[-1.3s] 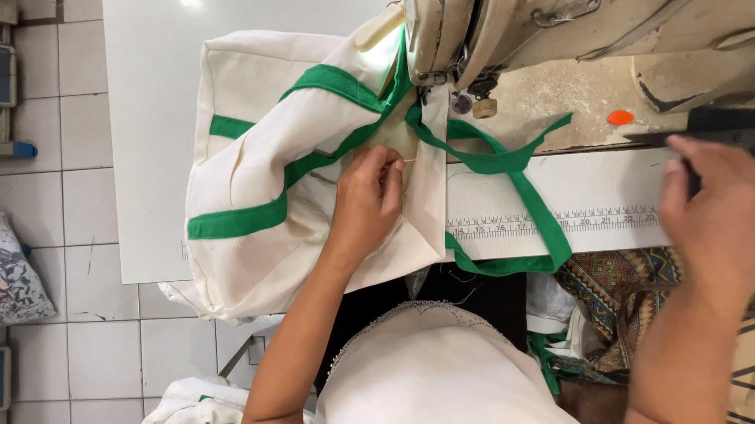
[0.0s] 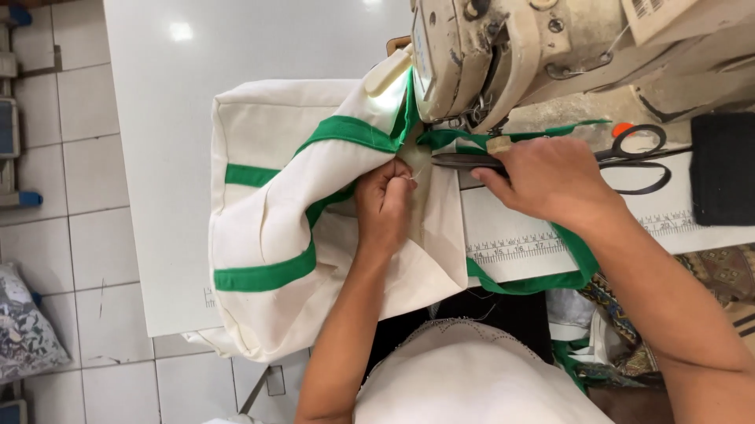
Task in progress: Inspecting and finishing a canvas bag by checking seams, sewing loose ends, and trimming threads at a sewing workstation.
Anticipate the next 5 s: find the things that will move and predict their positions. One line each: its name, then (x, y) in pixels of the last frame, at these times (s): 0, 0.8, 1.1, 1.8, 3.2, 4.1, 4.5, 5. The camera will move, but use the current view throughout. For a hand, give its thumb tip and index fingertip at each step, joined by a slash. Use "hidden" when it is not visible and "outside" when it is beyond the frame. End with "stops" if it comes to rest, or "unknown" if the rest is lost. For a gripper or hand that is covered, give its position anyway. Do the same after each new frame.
white canvas bag with green trim: (330, 212) (331, 217) (329, 216) (334, 222) (322, 260) (323, 267) (319, 268) (313, 268)
black scissors: (566, 161) (556, 167) (565, 183) hidden (639, 215) stops
left hand: (403, 179)/(411, 190) (419, 187)/(417, 204) (421, 192)/(419, 206) (455, 275)/(471, 264) (441, 337)/(419, 320) (440, 327)/(430, 317) (446, 331)/(418, 317) (417, 333)/(421, 317)
right hand: (482, 172)/(514, 179) (463, 173)/(475, 157) (482, 184)/(494, 175) unknown

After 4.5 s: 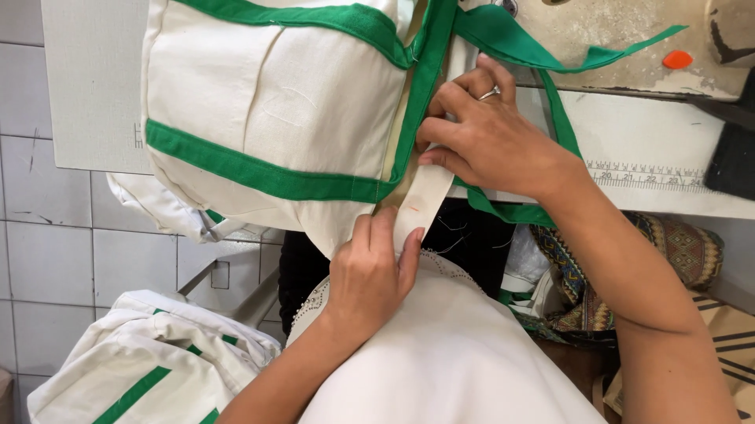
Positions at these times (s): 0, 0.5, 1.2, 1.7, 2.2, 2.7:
white canvas bag with green trim: (289, 118) (281, 121) (309, 98) (331, 61) (341, 51) (345, 64)
left hand: (420, 232)/(392, 212) (387, 229)/(397, 212) (434, 248)/(430, 243) (447, 123)/(449, 75) (507, 74)/(521, 57) (436, 178)/(433, 183)
right hand: (419, 157)/(428, 143) (417, 150)/(435, 138) (448, 200)/(426, 182) (444, 197)/(441, 188) (451, 189)/(447, 183) (450, 191)/(453, 191)

